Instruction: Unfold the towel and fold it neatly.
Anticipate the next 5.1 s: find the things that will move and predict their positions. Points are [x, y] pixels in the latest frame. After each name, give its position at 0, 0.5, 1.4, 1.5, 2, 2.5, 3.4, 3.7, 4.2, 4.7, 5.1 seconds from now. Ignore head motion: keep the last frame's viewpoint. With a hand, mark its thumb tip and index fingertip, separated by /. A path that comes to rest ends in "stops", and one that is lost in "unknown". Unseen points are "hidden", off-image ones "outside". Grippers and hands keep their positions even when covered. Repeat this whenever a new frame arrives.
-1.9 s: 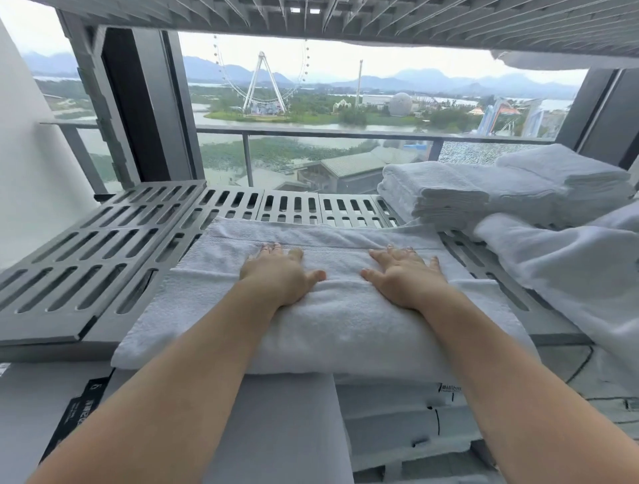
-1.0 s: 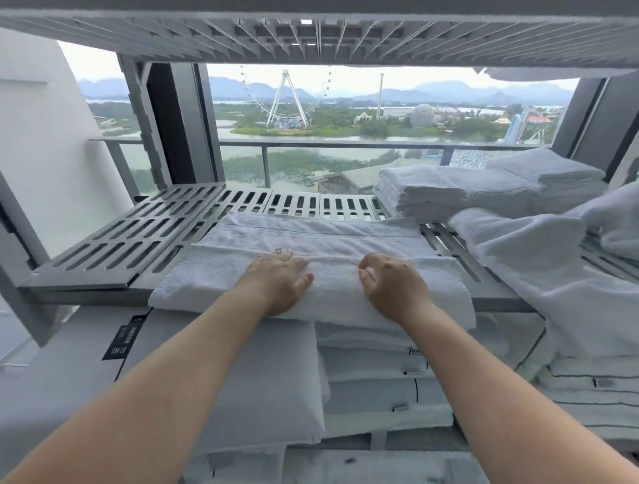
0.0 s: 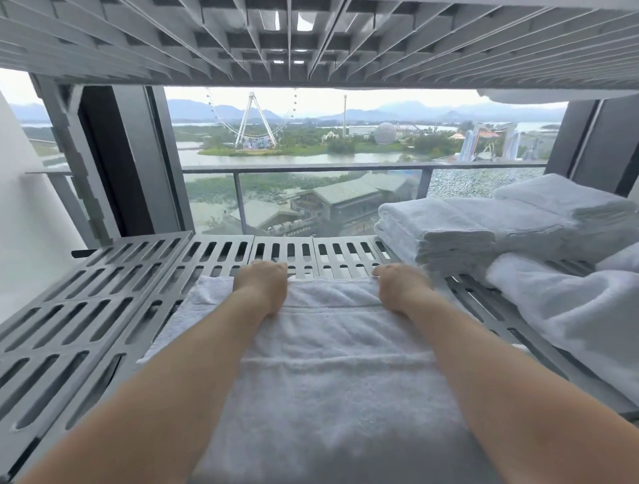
white towel: [329, 364] [330, 358] [333, 342] [337, 349] [347, 392] [340, 393] [344, 389] [342, 392] [314, 388] [319, 388] [322, 396]
left hand: [268, 277]/[278, 273] [278, 257]/[276, 260] [255, 264]/[261, 256] [251, 275]/[257, 268] [245, 389]/[254, 374] [246, 402]/[235, 405] [315, 435]/[295, 422] [320, 436]/[298, 425] [416, 447]/[390, 365] [421, 434]/[411, 369] [426, 465]/[446, 386]
right hand: [390, 280]/[374, 274] [391, 271]/[383, 270] [429, 269]/[421, 262] [437, 276]/[429, 272] [474, 394]/[457, 383] [463, 406]/[471, 392] [435, 412]/[414, 391] [448, 423]/[420, 381] [501, 412]/[468, 370] [534, 430]/[493, 392] [538, 453]/[495, 379]

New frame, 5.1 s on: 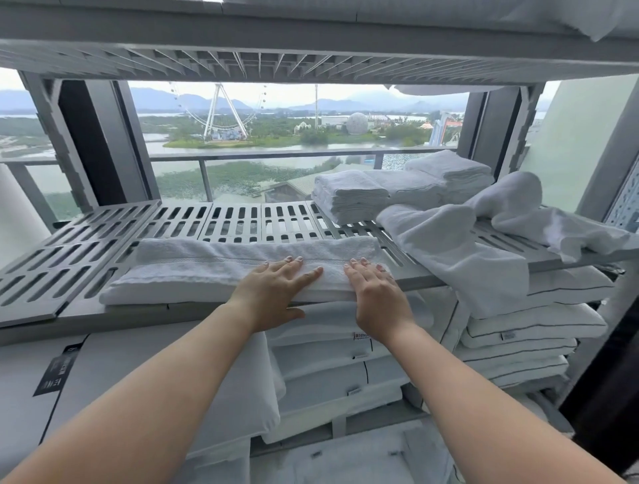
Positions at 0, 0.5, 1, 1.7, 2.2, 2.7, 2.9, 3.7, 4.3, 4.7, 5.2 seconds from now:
white towel: [245, 271] [262, 274] [278, 278] [274, 276] [283, 271] [251, 270] [231, 271] [212, 269] [215, 273] [211, 275] [210, 285]
left hand: [306, 306]/[319, 264] [313, 285]/[351, 266] [341, 300]/[359, 269] [308, 271]/[297, 249] [293, 277]/[283, 254] [222, 262]/[222, 249] [214, 264]/[219, 253] [152, 226]/[177, 242] [155, 264]/[162, 236] [156, 263]/[185, 232] [201, 241]/[199, 241]
right hand: [366, 293]/[349, 260] [398, 286]/[401, 270] [385, 261]/[378, 283] [357, 249]/[370, 252] [348, 235]/[368, 220] [284, 219]/[289, 203] [254, 226]/[253, 206] [188, 284]/[178, 262] [168, 298]/[158, 274] [151, 295]/[157, 285] [216, 269]/[222, 245]

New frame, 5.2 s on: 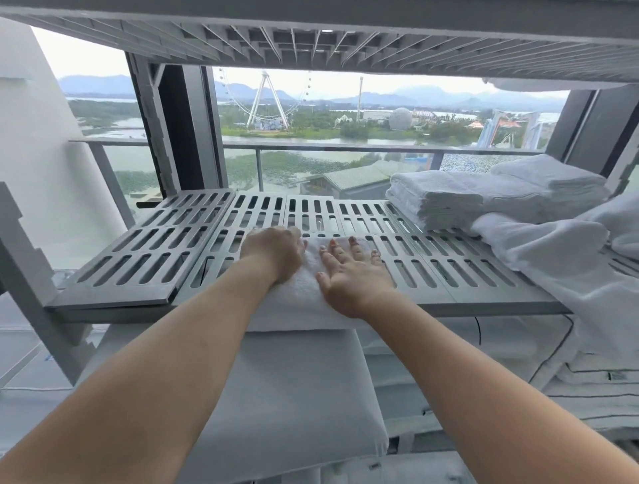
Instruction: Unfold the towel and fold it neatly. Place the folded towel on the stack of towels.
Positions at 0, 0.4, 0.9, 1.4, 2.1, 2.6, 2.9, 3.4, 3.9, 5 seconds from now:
white towel: [308, 284] [308, 291] [323, 273] [324, 270] [342, 265] [419, 226] [449, 219] [453, 184] [457, 165] [437, 168]
left hand: [302, 237]/[296, 237] [309, 249]/[305, 243] [286, 232]/[278, 216] [332, 245]/[312, 240] [318, 243]/[308, 222] [398, 214]/[384, 196] [433, 213]/[423, 179] [438, 180]/[436, 155] [448, 154]/[438, 139] [428, 173]/[422, 166]
right hand: [319, 270]/[322, 243] [334, 270]/[321, 245] [359, 248]/[367, 231] [351, 255]/[369, 240] [365, 247]/[380, 255] [452, 211]/[463, 212] [489, 209]/[488, 210] [494, 174]/[490, 174] [492, 152]/[496, 143] [468, 169]/[464, 167]

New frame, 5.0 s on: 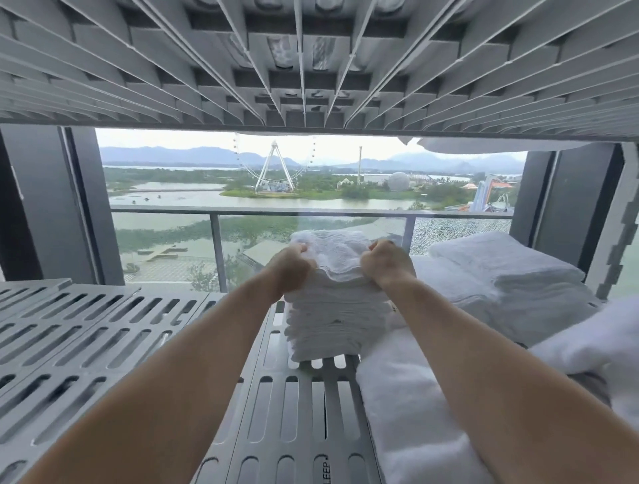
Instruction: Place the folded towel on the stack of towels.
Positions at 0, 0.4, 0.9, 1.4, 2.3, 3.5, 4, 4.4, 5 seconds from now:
white towel with label: [414, 409] [414, 409] [414, 409] [414, 409] outside outside outside outside outside
left hand: [310, 264]/[310, 253] [328, 266]/[321, 254] [319, 280]/[317, 258] [386, 340]/[377, 317] outside/[428, 456] [250, 308]/[160, 310] [194, 360]/[185, 343] outside/[211, 409] [159, 396]/[165, 416]
right hand: [373, 257]/[374, 252] [355, 258]/[356, 252] [365, 264]/[375, 254] [435, 327]/[446, 331] [472, 412]/[474, 419] [342, 403]/[353, 398] [309, 388]/[344, 413] [316, 383]/[341, 397] outside/[382, 472]

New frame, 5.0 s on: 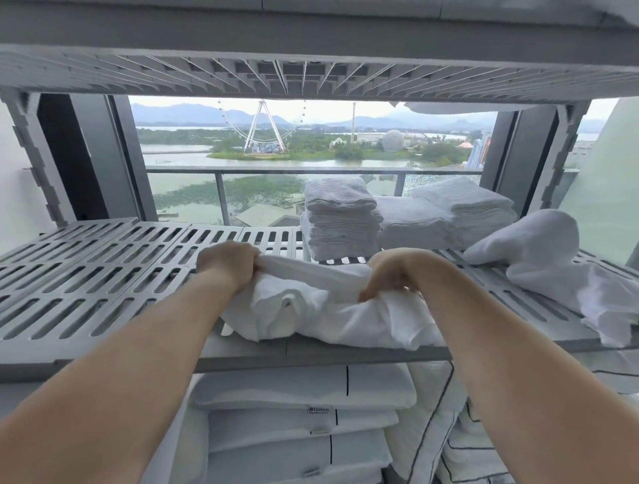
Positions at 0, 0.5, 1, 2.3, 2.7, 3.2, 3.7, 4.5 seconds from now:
white towel with label: [324, 304] [344, 284] [323, 298] [323, 289] [355, 324] [347, 328] [351, 341] [341, 337]
left hand: [249, 262]/[254, 273] [323, 260]/[333, 252] [331, 278]/[319, 271] [333, 271]/[330, 293] [359, 337]/[336, 308] [361, 346]/[352, 318] [410, 454]/[430, 376] [451, 421]/[456, 361]
right hand: [363, 304]/[372, 294] [368, 246]/[366, 250] [391, 275]/[412, 275] [371, 264]/[365, 264] [430, 312]/[454, 325] [455, 335]/[471, 323] [477, 346]/[485, 336] [476, 362]/[458, 349]

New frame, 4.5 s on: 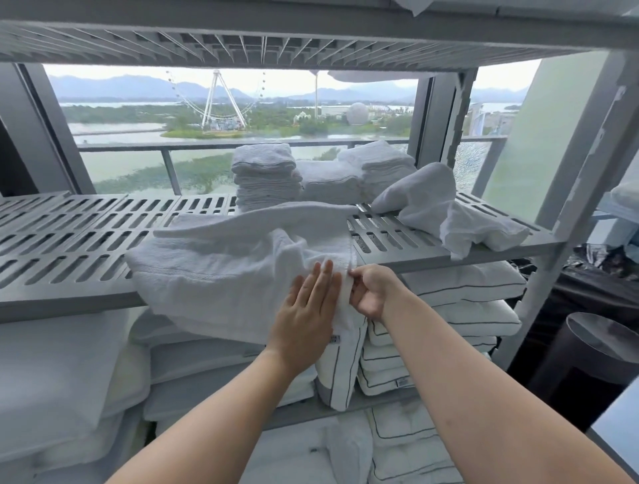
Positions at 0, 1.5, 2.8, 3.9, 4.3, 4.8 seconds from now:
white towel with label: [255, 271] [260, 272] [272, 275] [263, 287] [268, 286] [274, 288]
left hand: [329, 318]/[331, 274] [325, 324]/[345, 295] [227, 323]/[230, 291] [133, 363]/[148, 353] [175, 351]/[176, 346] [235, 340]/[231, 336]
right hand: [348, 275]/[335, 266] [347, 285]/[334, 295] [368, 306]/[359, 305] [354, 285]/[358, 304] [355, 299]/[360, 301] [358, 297]/[362, 296]

